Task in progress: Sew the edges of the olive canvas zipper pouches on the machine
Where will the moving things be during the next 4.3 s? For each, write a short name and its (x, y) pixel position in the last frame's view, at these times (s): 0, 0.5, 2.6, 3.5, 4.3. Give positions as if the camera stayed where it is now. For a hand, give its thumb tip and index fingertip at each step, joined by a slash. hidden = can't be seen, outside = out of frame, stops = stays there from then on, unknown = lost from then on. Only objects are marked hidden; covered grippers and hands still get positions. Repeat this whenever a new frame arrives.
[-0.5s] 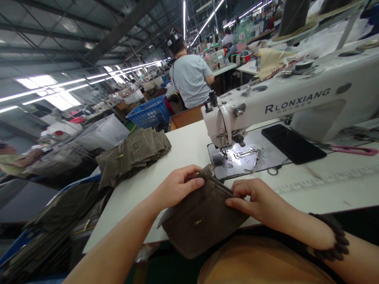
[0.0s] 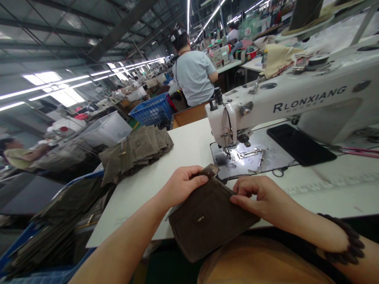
olive canvas zipper pouch: (208, 215) (209, 211) (216, 175) stops
left hand: (210, 178)/(211, 181) (213, 174)/(212, 178) (223, 151)/(228, 150) stops
right hand: (232, 198)/(246, 208) (234, 196)/(245, 204) (240, 169)/(237, 173) (234, 167)/(233, 171) (236, 170)/(232, 171)

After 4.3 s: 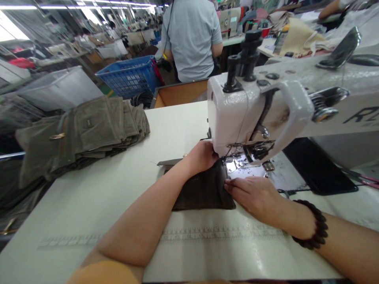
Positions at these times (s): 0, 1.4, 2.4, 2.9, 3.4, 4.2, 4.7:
olive canvas zipper pouch: (200, 188) (193, 177) stops
metal swing-out seam guide: (266, 171) (266, 171) (259, 188) (271, 173) (271, 173) (252, 183) (246, 168)
left hand: (218, 153)/(221, 153) (232, 200)/(229, 184) (230, 201)/(233, 198) (226, 194)/(231, 192) (231, 199)/(236, 198) (230, 201)/(234, 198) (228, 198)/(232, 197)
right hand: (234, 191)/(227, 189) (235, 197)/(240, 202) (265, 194)/(262, 190) (246, 210)/(234, 198) (244, 213)/(235, 202) (258, 183)/(258, 182) (241, 193)/(241, 193)

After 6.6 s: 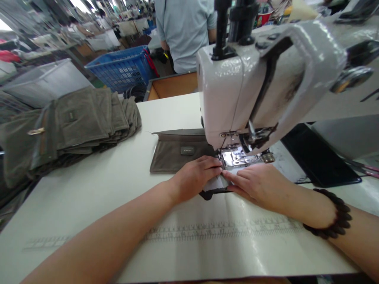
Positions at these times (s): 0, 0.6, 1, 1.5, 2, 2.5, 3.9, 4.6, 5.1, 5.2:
olive canvas zipper pouch: (186, 152) (184, 143) (184, 143) (204, 220) (207, 219) (212, 221) (209, 210) stops
left hand: (217, 175)/(222, 173) (214, 160)/(218, 160) (213, 156)/(218, 158) (213, 183)/(220, 173) (212, 174)/(222, 165) (217, 187)/(226, 175) (231, 210)/(229, 188) (241, 274)/(248, 253) stops
right hand: (229, 186)/(224, 174) (227, 181)/(222, 169) (227, 181)/(222, 169) (232, 185)/(230, 180) (232, 193)/(220, 178) (233, 191)/(237, 191) (240, 197)/(234, 193) outside/(255, 265) outside/(257, 270) outside/(256, 270)

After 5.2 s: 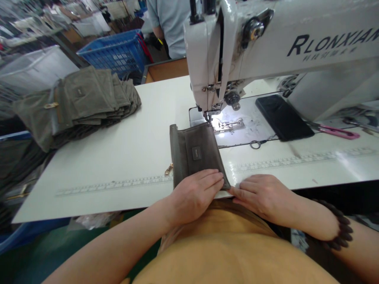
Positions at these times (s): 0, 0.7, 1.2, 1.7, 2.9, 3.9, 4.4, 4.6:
olive canvas zipper pouch: (198, 159) (198, 158) (198, 158) (197, 157) (192, 133) (188, 113) (186, 110) (186, 110)
left hand: (218, 191)/(225, 181) (221, 192)/(226, 184) (223, 194)/(225, 186) (219, 191)/(223, 183) (208, 155)/(215, 150) (203, 133)/(206, 131) (203, 127)/(204, 128) (203, 127)/(204, 128)
right hand: (236, 200)/(230, 194) (241, 196)/(236, 194) (237, 193)/(229, 187) (236, 191)/(231, 190) (227, 159)/(219, 158) (211, 144)/(211, 135) stops

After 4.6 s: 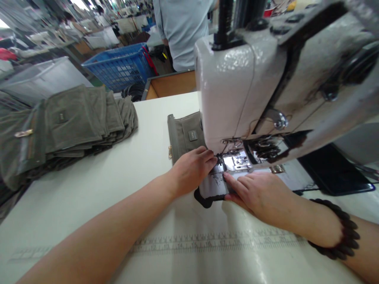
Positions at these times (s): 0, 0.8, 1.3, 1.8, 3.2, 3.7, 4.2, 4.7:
olive canvas zipper pouch: (192, 140) (193, 174) (194, 199) (193, 199) (186, 180) (186, 169) (185, 159) (185, 164)
right hand: (226, 194)/(224, 174) (231, 192)/(227, 175) (234, 193)/(234, 186) (244, 199)/(227, 191) (247, 195)/(232, 186) (247, 185)/(230, 175) (242, 172)/(235, 168) unknown

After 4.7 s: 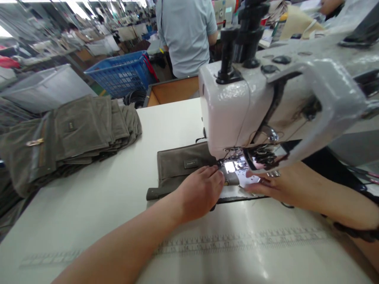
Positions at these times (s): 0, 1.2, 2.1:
left hand: (220, 189)/(223, 180) (218, 180)/(222, 170) (219, 182)/(222, 174)

